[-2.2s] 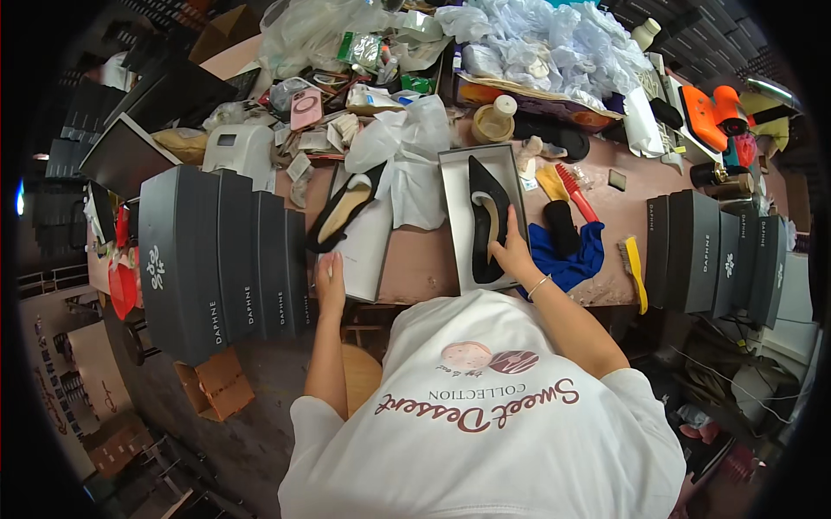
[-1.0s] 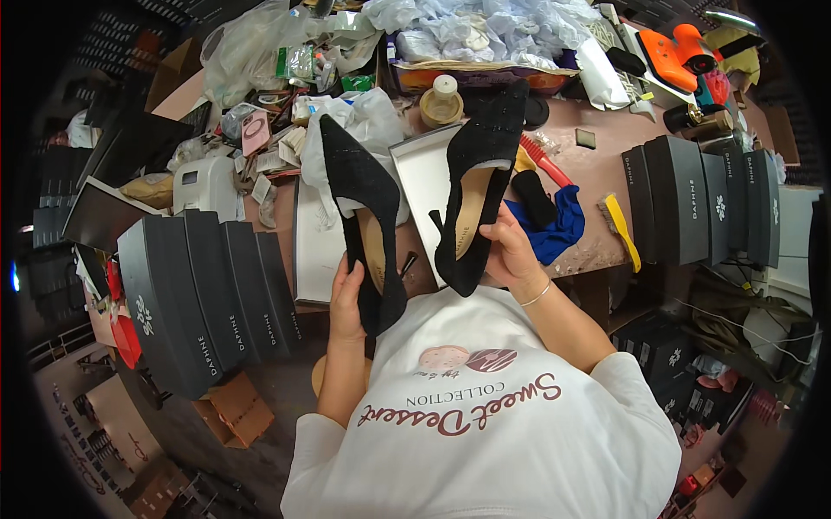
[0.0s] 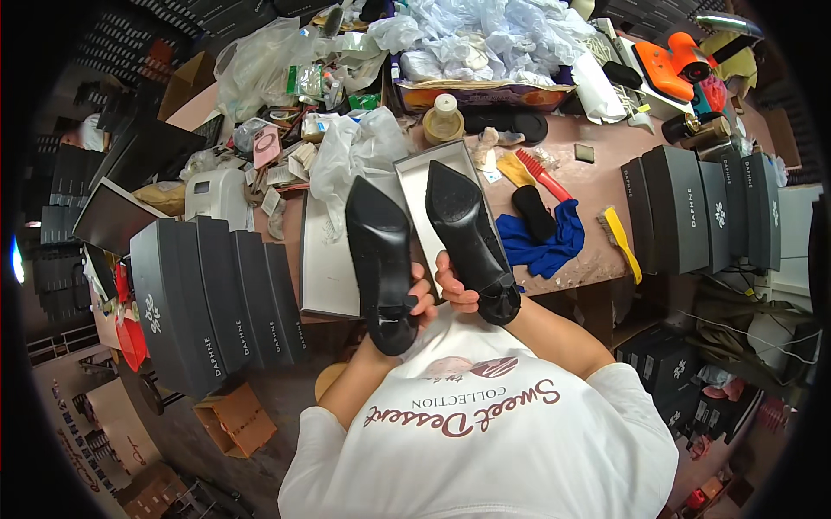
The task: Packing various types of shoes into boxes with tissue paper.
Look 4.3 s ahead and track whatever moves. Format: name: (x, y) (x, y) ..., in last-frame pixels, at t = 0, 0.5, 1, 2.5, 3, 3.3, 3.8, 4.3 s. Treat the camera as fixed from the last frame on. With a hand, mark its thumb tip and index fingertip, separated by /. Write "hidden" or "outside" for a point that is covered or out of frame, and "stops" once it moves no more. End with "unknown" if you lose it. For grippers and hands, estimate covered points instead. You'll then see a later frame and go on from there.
black pointed high-heel shoe: (470, 240) (427, 222) (397, 310) (453, 207) (456, 218) (456, 218) (468, 226) (448, 235)
black pointed high-heel shoe: (383, 263) (325, 233) stops
translucent white shoe bag: (348, 162) (348, 162) (348, 162) (349, 174) (400, 213) (371, 241) (339, 216) (345, 225)
left hand: (393, 277)/(412, 272) (385, 260)/(424, 256) (409, 246)/(436, 250) (335, 162)/(322, 152) (401, 263)/(392, 240) (329, 256)/(323, 244) (347, 193)/(342, 183) (352, 210)/(358, 189)
right hand: (475, 241)/(444, 265) (441, 225)/(436, 222) (479, 233)/(481, 205) (466, 261)/(468, 226) (414, 221)/(413, 231) (424, 243)/(419, 224) (493, 261)/(481, 253) (512, 244)/(471, 248)

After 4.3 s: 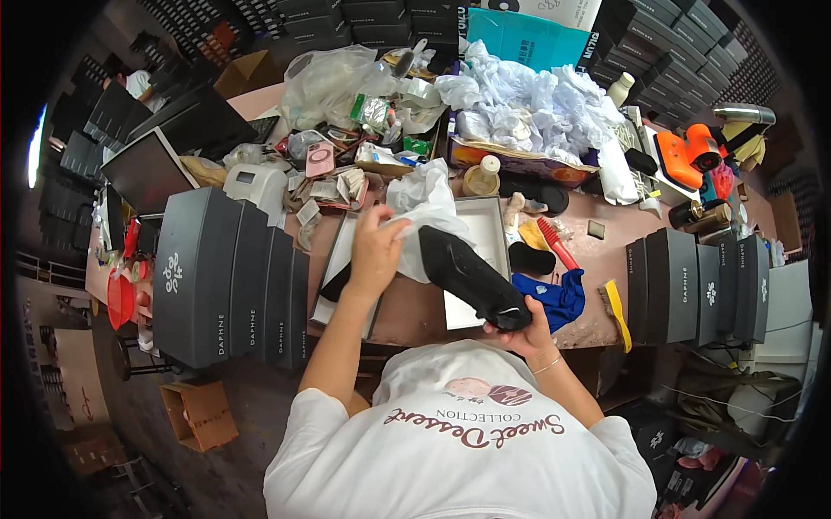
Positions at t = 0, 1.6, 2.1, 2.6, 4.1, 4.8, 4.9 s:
black pointed high-heel shoe: (473, 278) (578, 288) (572, 294) hidden hidden hidden hidden
black pointed high-heel shoe: (336, 283) (336, 283) (336, 283) (336, 283) (363, 256) (455, 260) (456, 302)
translucent white shoe bag: (422, 236) (583, 286) (577, 295) (607, 279) stops
translucent white shoe bag: (423, 186) (423, 186) (423, 186) (424, 206) (315, 367) (334, 272) (364, 273)
left hand: (397, 236)/(407, 219) (561, 361)/(588, 359) (560, 368)/(576, 363) (433, 204)/(415, 174) (272, 361)/(276, 355) (318, 235)/(317, 223) (342, 238)/(340, 225)
right hand: (527, 294)/(491, 292) (580, 332)/(577, 309) (550, 312)/(557, 297) (565, 291)/(569, 275) (339, 284)/(350, 271) (484, 322)/(468, 296) (523, 360)/(489, 335)

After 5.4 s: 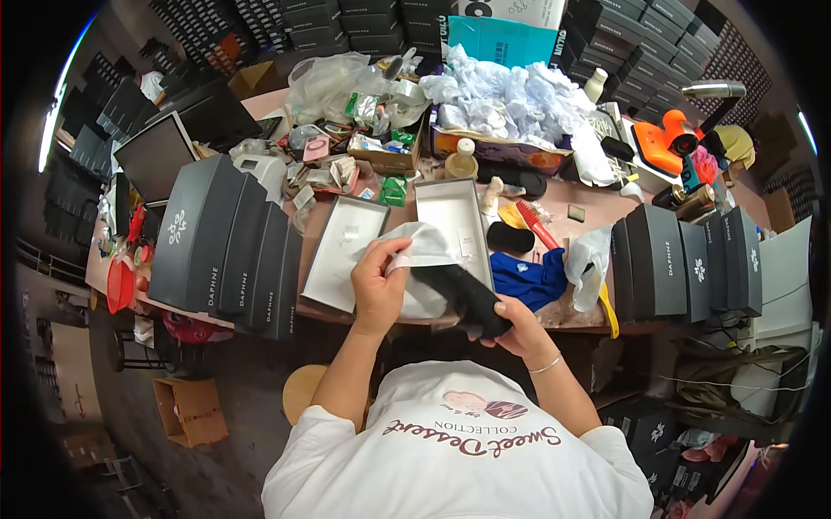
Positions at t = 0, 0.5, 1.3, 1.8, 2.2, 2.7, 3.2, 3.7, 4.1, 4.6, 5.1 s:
black pointed high-heel shoe: (457, 295) (507, 309) hidden hidden hidden hidden hidden hidden hidden hidden hidden
translucent white shoe bag: (587, 266) (587, 266) (587, 266) (587, 266) (587, 266) (587, 266) (590, 269) (544, 241) (458, 258) (422, 272) (422, 272)
translucent white shoe bag: (418, 259) (454, 261) (511, 244) (468, 203) (538, 280) (443, 236) (444, 260) (435, 259) (435, 259) hidden hidden
small white and blue sachet: hidden hidden hidden hidden hidden hidden hidden hidden (487, 206) (489, 219) (496, 228)
left hand: (400, 255)/(402, 240) (473, 276)/(477, 260) (498, 362)/(522, 330) (463, 273)/(457, 251) (485, 310)/(484, 298) (434, 217)/(429, 211) (447, 262)/(449, 257) (529, 275)/(540, 284) (430, 244)/(426, 232) (401, 268)/(399, 262) (374, 208)/(373, 203)
right hand: (505, 305)/(473, 309) (557, 317)/(530, 311) (510, 288)/(503, 268) (519, 297)/(511, 277) (545, 299)/(522, 297) (444, 277)/(452, 267) (602, 282)/(611, 268) (524, 307)/(506, 285) (476, 297)/(477, 253) (488, 233)/(492, 232) (494, 237)/(501, 223)

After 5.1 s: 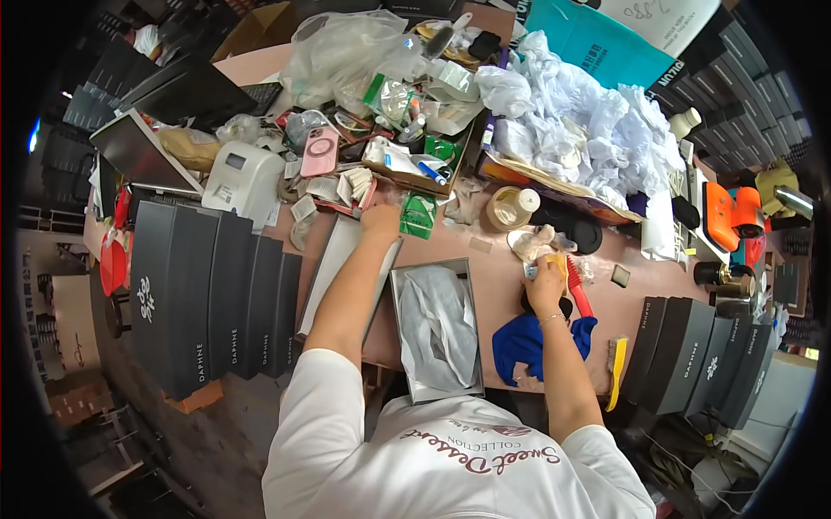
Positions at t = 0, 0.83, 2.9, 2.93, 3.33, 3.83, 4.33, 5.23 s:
gray shoebox base with white interior: (438, 327) (438, 327) (671, 368) (680, 368) (689, 364) stops
gray shoebox lid with white logo: (340, 275) (328, 303) (700, 386) (705, 384) (707, 371) stops
gray shoebox base with white interior: (191, 298) (191, 298) hidden hidden hidden hidden (204, 302) (468, 310)
gray shoebox lid with white logo: (154, 300) (154, 300) hidden hidden hidden hidden (181, 314) (454, 359)
left hand: (393, 217)/(392, 210) (363, 228)/(355, 223) (648, 377)/(653, 359) (666, 376)/(669, 357) (671, 382)/(660, 340) (138, 269)/(81, 262) (238, 338)/(237, 312) (392, 328)/(368, 288)
right hand: (526, 280)/(538, 265) (520, 281)/(526, 271) (572, 426)/(569, 411) (571, 432)/(568, 418) (560, 441)/(557, 432) (505, 391)/(500, 381) (382, 380)/(377, 367) (442, 385)/(446, 354)

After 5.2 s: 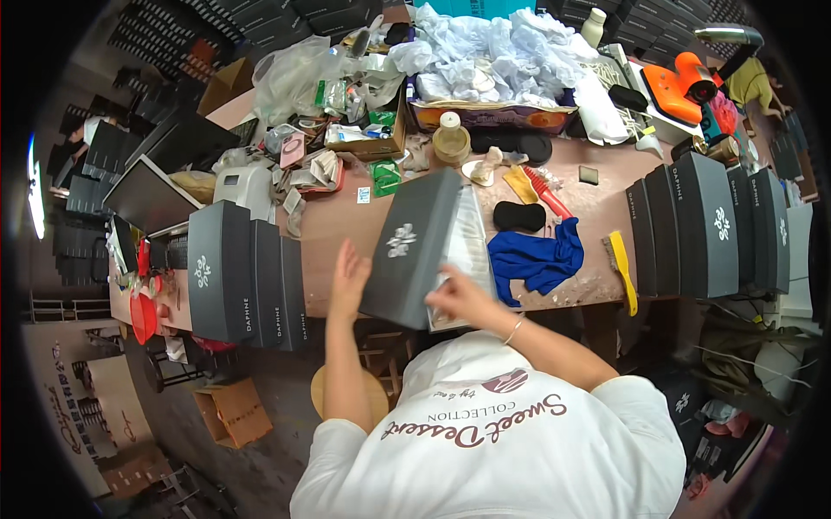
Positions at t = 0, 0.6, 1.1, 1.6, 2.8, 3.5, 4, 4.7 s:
gray shoebox lid with white logo: (408, 247) (342, 266) stops
beige strappy heeled sandal: hidden (463, 258) (469, 241) (430, 303) (433, 242) (374, 258) (310, 251) (310, 251)
translucent tissue paper lining: (467, 247) (484, 235) (448, 215) (448, 215) (448, 215) (448, 215) (441, 211) (464, 227)
left hand: (373, 264)/(351, 243) (446, 269)/(441, 243) (419, 268)/(429, 287) (441, 289)/(462, 244) (431, 266)/(441, 260) (366, 260)/(365, 244) (431, 249)/(426, 230) (424, 255)/(423, 243)
right hand: (430, 304)/(430, 279) (514, 277)/(513, 284) (448, 290)/(451, 284) (473, 228)/(493, 267) (427, 326)/(435, 296) (413, 274)/(414, 240) (450, 251)/(449, 247) (429, 274)/(428, 261)

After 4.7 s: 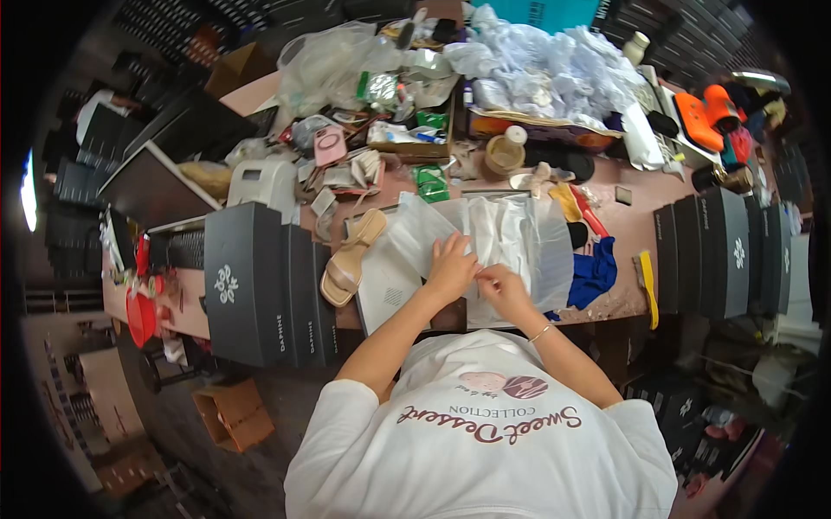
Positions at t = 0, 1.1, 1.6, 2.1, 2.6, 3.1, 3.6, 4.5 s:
beige strappy heeled sandal: hidden hidden hidden (439, 249) (558, 288) (542, 282) (448, 266) (470, 286)
white cloth dust bag: (488, 240) (453, 239) (461, 270) (453, 292) (475, 309) (417, 246) stops
left hand: (476, 268)/(475, 255) (454, 267)/(459, 249) (459, 306)/(460, 288) (434, 299)/(441, 291) (400, 317)/(404, 311) (448, 283)/(449, 275) (451, 265)/(465, 253) (463, 283)/(478, 275)
right hand: (481, 288)/(479, 274) (504, 271)/(513, 242) (482, 291)/(497, 288) (501, 324)/(507, 303) (568, 281)/(559, 278) (591, 241)/(583, 253) (489, 318)/(470, 294) (462, 341)/(461, 320)

